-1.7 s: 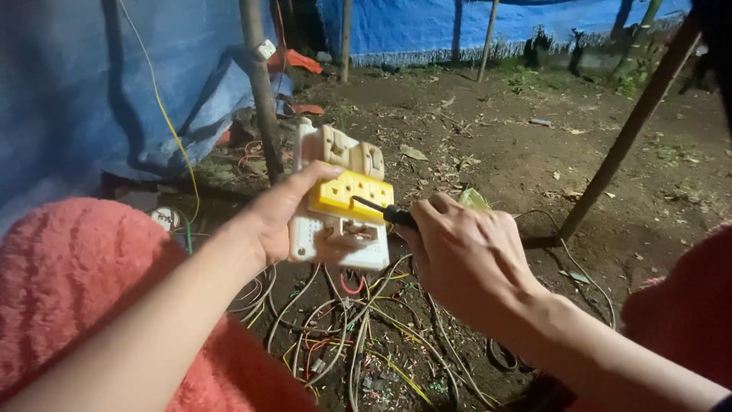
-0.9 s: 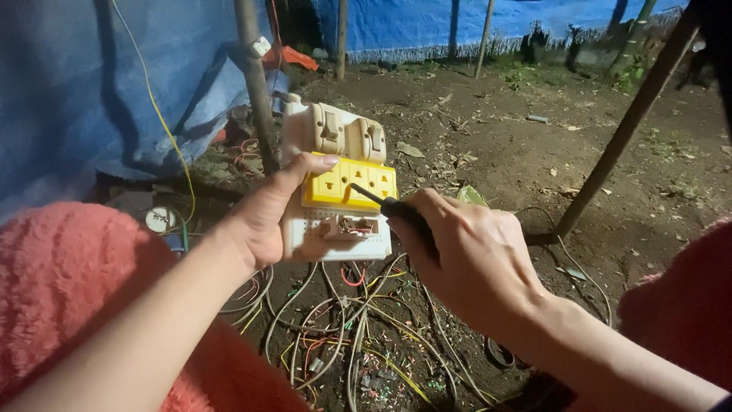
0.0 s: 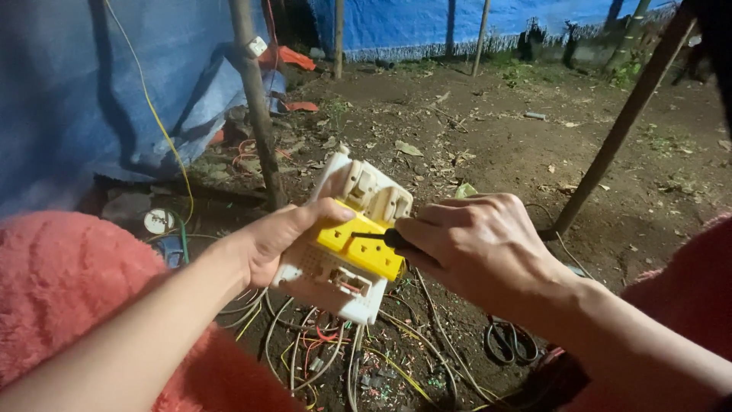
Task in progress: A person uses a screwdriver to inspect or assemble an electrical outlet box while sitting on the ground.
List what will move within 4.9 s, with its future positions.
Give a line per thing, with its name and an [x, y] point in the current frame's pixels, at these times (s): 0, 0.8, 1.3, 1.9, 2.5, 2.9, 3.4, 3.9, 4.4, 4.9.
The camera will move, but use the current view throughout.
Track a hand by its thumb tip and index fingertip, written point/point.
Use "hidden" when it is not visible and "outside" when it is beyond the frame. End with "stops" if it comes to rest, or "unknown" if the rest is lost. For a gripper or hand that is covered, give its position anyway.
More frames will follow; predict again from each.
white switchboard with yellow outlet: [349, 240] [355, 245] [354, 264] [351, 248] [345, 190] [318, 163] [320, 161] [348, 165] stops
black-handled screwdriver: [396, 239] [392, 260] [405, 281] [400, 278] [394, 227] [407, 213] [433, 217] [445, 212] [441, 218] [439, 219]
left hand: [345, 216]/[363, 229] [352, 232]/[362, 245] [358, 260]/[364, 255] [354, 250]/[359, 245] [344, 185]/[350, 181] [291, 142]/[315, 136] [283, 142]/[309, 133] [295, 147]/[325, 121] [312, 176]/[345, 139] [321, 188]/[351, 153]
right hand: [406, 242]/[410, 232] [398, 261]/[430, 286] [399, 298]/[412, 315] [402, 262]/[394, 289] [405, 211]/[380, 240] [416, 196]/[395, 223] [422, 198]/[415, 211] [430, 209]/[421, 220] [427, 218]/[422, 222] [428, 219]/[419, 224]

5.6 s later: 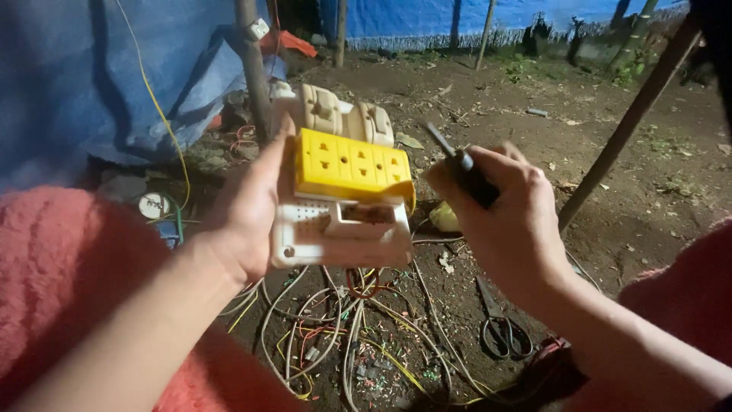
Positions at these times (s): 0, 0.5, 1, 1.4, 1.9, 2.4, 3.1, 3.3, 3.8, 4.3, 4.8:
white switchboard with yellow outlet: [344, 174] [371, 201] [376, 212] [372, 196] [348, 169] [342, 162] [341, 152] [343, 153] [356, 171] [360, 167] [361, 168]
black-handled screwdriver: [465, 168] [411, 233] [412, 241] [418, 221] [478, 170] [482, 173] [493, 170] [493, 170] [470, 190] [479, 187] [480, 188]
left hand: [297, 126]/[367, 140] [346, 151]/[384, 183] [358, 166]/[374, 206] [341, 139]/[379, 177] [301, 125]/[346, 147] [298, 117]/[348, 135] [301, 110]/[357, 115] [301, 104]/[367, 112] [313, 132]/[357, 144] [310, 129]/[357, 133] [310, 132]/[358, 133]
right hand: [433, 175]/[443, 187] [393, 244]/[389, 181] [406, 254]/[405, 205] [398, 220]/[392, 174] [451, 163]/[420, 201] [450, 171]/[428, 203] [446, 181]/[437, 199] [446, 182]/[435, 199] [426, 191]/[433, 230] [430, 193]/[424, 225] [430, 193]/[432, 221]

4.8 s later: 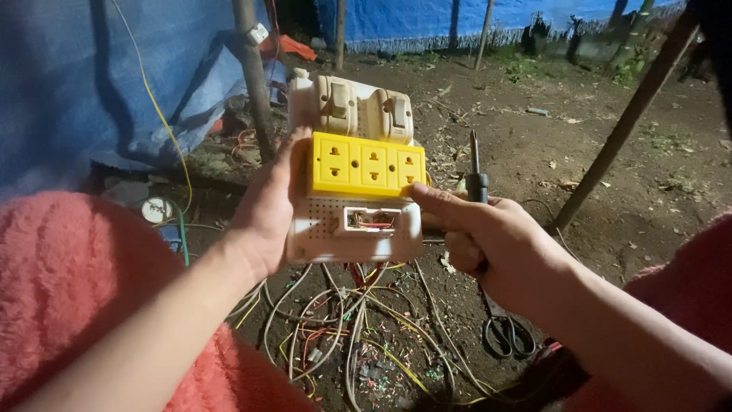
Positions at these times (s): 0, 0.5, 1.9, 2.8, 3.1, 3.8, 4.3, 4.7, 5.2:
white switchboard with yellow outlet: [359, 169] [349, 184] [345, 204] [340, 233] [342, 229] [345, 230] [346, 243] [350, 254] [349, 256]
black-handled screwdriver: [478, 188] [471, 193] [454, 225] [399, 223] [395, 219] [408, 219] [414, 227] stops
left hand: [307, 134]/[355, 135] [310, 129]/[333, 125] [309, 129]/[351, 160] [337, 165]/[333, 206] [342, 166]/[342, 202] [346, 169]/[354, 211] [363, 187]/[342, 230] [367, 200]/[355, 240] [361, 190]/[366, 230]
right hand: [428, 193]/[430, 220] [420, 203]/[417, 226] [412, 230]/[412, 248] [401, 231]/[376, 255] [398, 226]/[402, 271] [411, 211]/[411, 249] [420, 218]/[398, 233] [406, 244]/[404, 266] [424, 231]/[399, 216]

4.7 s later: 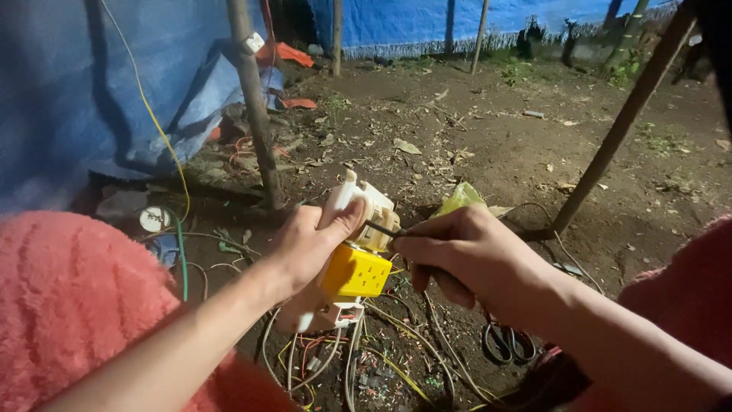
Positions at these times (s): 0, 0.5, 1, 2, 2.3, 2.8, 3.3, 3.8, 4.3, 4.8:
white switchboard with yellow outlet: [347, 261] [346, 263] [338, 231] [343, 237] [337, 246] [331, 268] [336, 261] [340, 219] [371, 241] [381, 248]
black-handled screwdriver: [404, 238] [405, 235] [408, 216] [408, 214] [412, 226] [407, 240] [397, 230] [417, 191] [435, 191] [430, 181]
left hand: [363, 207]/[352, 246] [357, 197]/[362, 236] [331, 163]/[329, 203] [336, 168]/[341, 216] [355, 185]/[342, 229] [360, 213]/[351, 248] [353, 193]/[341, 239] [303, 153]/[335, 168] [384, 196]/[376, 233] [378, 220]/[402, 218]
right hand: [401, 251]/[401, 273] [420, 237]/[394, 223] [425, 203]/[403, 219] [418, 199]/[419, 228] [420, 215]/[409, 234] [408, 266]/[377, 245] [420, 240]/[381, 215] [406, 205]/[397, 208] [397, 210]/[396, 210] [393, 221]/[413, 215]

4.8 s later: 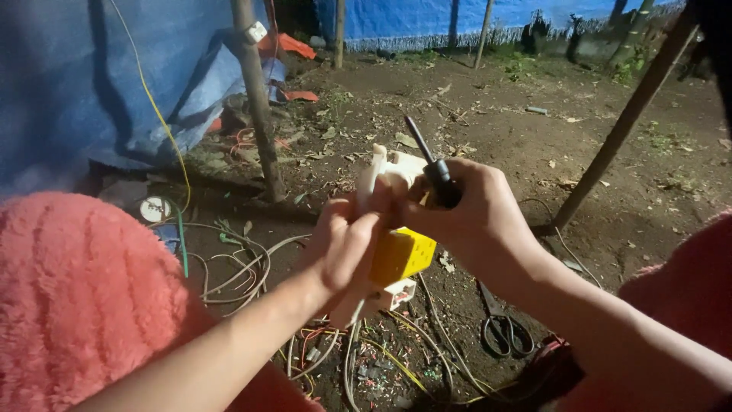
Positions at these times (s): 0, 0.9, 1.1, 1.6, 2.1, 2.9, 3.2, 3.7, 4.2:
white switchboard with yellow outlet: [387, 240] [348, 190] [364, 198] [364, 208] [375, 229] [406, 272] [429, 289] [371, 187] [308, 116]
black-handled screwdriver: [437, 174] [466, 190] [459, 208] [449, 208] [456, 198] [445, 183] [442, 190] [447, 174] [385, 222]
left hand: [384, 213]/[408, 211] [283, 134]/[307, 146] [300, 140]/[326, 155] [328, 132]/[337, 147] [272, 102]/[303, 159] [358, 202]/[408, 252] [400, 256]/[440, 277] [346, 167]/[370, 186] [279, 118]/[315, 112]
right hand: [399, 213]/[420, 208] [438, 195]/[438, 213] [442, 183]/[435, 215] [435, 218]/[438, 228] [443, 221]/[433, 217] [441, 203]/[430, 200] [435, 207]/[424, 191] [431, 203]/[424, 177] [382, 228]/[352, 228]

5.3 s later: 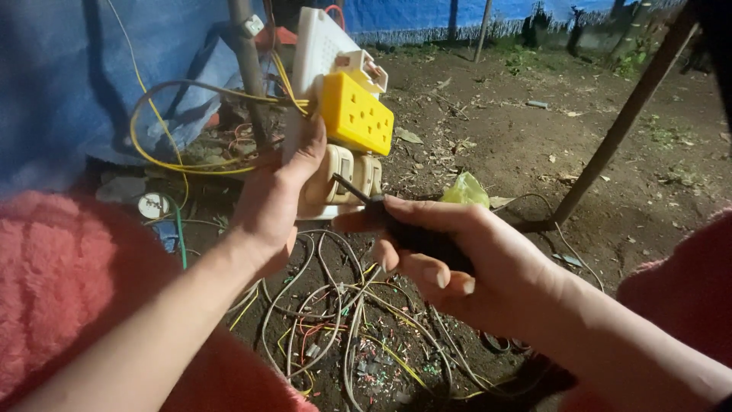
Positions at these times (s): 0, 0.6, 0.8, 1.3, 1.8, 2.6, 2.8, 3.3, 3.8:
white switchboard with yellow outlet: [339, 120] [367, 163] [368, 174] [363, 185] [354, 134] [367, 179] [367, 185] [362, 184] [364, 173]
black-handled screwdriver: [395, 220] [401, 239] [394, 240] [395, 240] [396, 204] [392, 236] [396, 244] [382, 224] [402, 225]
left hand: [322, 138]/[344, 140] [353, 179]/[355, 210] [357, 186]/[365, 207] [350, 178]/[366, 207] [345, 155]/[354, 165] [356, 187]/[365, 201] [354, 189]/[356, 217] [349, 181]/[355, 208] [352, 178]/[365, 199]
right hand: [402, 201]/[371, 221] [398, 238]/[393, 267] [387, 263]/[370, 254] [405, 258]/[376, 241] [417, 199]/[406, 197] [392, 239]/[368, 233] [391, 265]/[364, 239] [403, 229]/[362, 212] [415, 213]/[376, 234]

